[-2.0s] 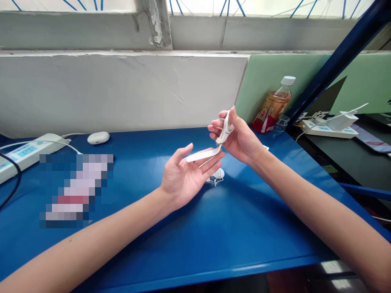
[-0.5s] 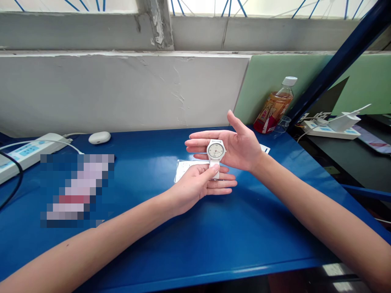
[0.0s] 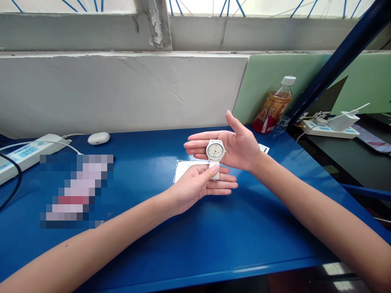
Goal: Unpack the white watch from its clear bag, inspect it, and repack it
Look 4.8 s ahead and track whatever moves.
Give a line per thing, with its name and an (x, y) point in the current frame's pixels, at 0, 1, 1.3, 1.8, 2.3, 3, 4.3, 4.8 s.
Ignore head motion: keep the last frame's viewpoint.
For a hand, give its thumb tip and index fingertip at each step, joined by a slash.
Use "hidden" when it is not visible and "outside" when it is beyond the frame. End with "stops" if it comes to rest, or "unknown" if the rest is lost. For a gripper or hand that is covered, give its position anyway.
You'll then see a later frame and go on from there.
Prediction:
white wristwatch: (215, 151) (214, 151) (211, 144) (210, 145) (218, 159) (220, 161) (217, 168) (213, 169)
clear plastic bag with white card and round tag: (185, 169) (185, 169) (185, 169) (185, 169) (185, 169) (201, 170) stops
left hand: (221, 165)/(232, 174) (222, 164)/(230, 173) (222, 157)/(227, 165) (201, 157)/(206, 154) (207, 165)/(211, 156) (202, 180)/(203, 160) (203, 181)/(204, 162) (202, 183)/(205, 163)
right hand: (226, 109)/(193, 140) (224, 111)/(194, 139) (225, 111)/(200, 128) (224, 135)/(212, 141) (222, 160)/(219, 154) (233, 154)/(228, 153) (229, 174)/(220, 168) (219, 174)/(214, 174)

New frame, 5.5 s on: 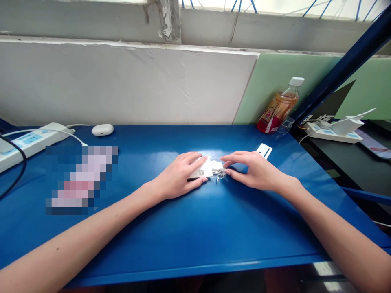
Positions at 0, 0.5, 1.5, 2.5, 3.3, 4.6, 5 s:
left hand: (205, 179)/(209, 160) (206, 179)/(209, 160) (207, 181)/(207, 160) (206, 183)/(209, 160) (206, 181)/(210, 162) (206, 184)/(216, 161) (199, 185)/(198, 154)
right hand: (228, 171)/(220, 166) (222, 177)/(212, 167) (219, 180)/(212, 170) (216, 182)/(208, 165) (213, 189)/(206, 170) (223, 170)/(216, 168) (230, 163)/(220, 162)

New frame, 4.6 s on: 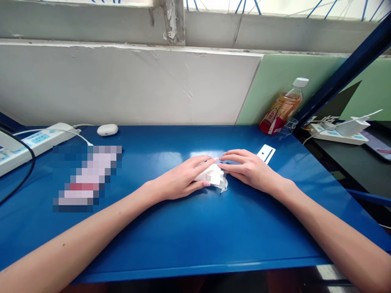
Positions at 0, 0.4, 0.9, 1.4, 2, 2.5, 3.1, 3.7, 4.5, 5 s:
white wristwatch: hidden hidden hidden hidden (223, 170) (215, 171) stops
clear plastic bag with white card and round tag: (211, 174) (211, 169) (211, 170) (210, 168) (222, 178) (218, 179) (214, 176) stops
left hand: (208, 184)/(218, 161) (202, 185)/(200, 154) (200, 185)/(200, 156) (198, 175)/(201, 151) (202, 168)/(203, 144) (210, 195)/(214, 161) (209, 195)/(205, 155) (210, 193)/(206, 156) (211, 199)/(206, 157) (211, 197)/(205, 155)
right hand: (226, 170)/(218, 168) (232, 163)/(222, 163) (234, 163)/(222, 157) (234, 165)/(225, 166) (232, 155)/(228, 159) (221, 177)/(216, 154) (224, 199)/(216, 156) (222, 197)/(216, 157) (223, 193)/(218, 155) (226, 188)/(220, 156)

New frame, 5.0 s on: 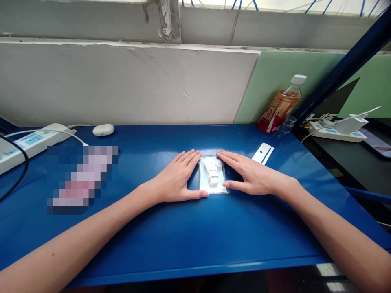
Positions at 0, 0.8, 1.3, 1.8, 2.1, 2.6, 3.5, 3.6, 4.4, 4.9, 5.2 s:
clear plastic bag with white card and round tag: (213, 175) (208, 169) (206, 169) (206, 168) (206, 169) (206, 168) (207, 165) (208, 166) (210, 170) stops
left hand: (209, 197)/(202, 155) (198, 170)/(200, 156) (203, 183)/(199, 155) (201, 183)/(198, 156) unknown
right hand: (224, 188)/(218, 155) (225, 170)/(220, 165) (223, 181)/(215, 152) (223, 183)/(216, 152) (223, 184)/(215, 152) (221, 183)/(217, 152) (228, 166)/(217, 158) (228, 163)/(217, 154) (221, 186)/(215, 156) (218, 186)/(212, 158) (218, 179)/(212, 161)

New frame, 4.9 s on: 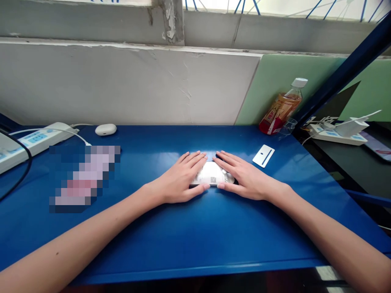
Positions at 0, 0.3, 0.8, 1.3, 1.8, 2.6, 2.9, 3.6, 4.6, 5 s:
right hand: (218, 187)/(213, 159) (218, 180)/(213, 162) (223, 171)/(216, 164) (223, 171)/(214, 165) (224, 172)/(213, 165) (225, 167)/(220, 164) (224, 168)/(221, 168) (224, 176)/(216, 169) (232, 172)/(227, 167) (224, 180)/(217, 167)

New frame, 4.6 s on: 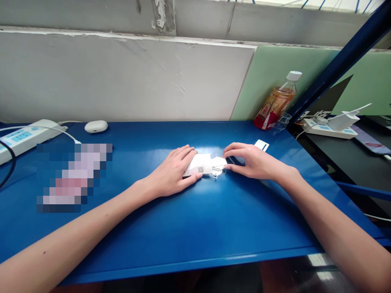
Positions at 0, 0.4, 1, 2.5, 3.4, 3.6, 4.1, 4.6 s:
white wristwatch: (218, 164) (220, 166) (225, 166) (229, 158) (230, 144) (221, 154) (221, 159) (229, 159)
left hand: (201, 175)/(200, 156) (201, 177)/(200, 157) (202, 177)/(200, 158) (201, 175)/(197, 159) (193, 162)/(192, 145) (195, 171)/(199, 158) (206, 162)/(210, 157) (210, 168)/(221, 163)
right hand: (226, 167)/(222, 162) (218, 175)/(211, 163) (231, 171)/(227, 165) (226, 165)/(222, 157) (231, 149)/(225, 140) (222, 159)/(216, 148) (218, 163)/(214, 152) (224, 166)/(223, 159)

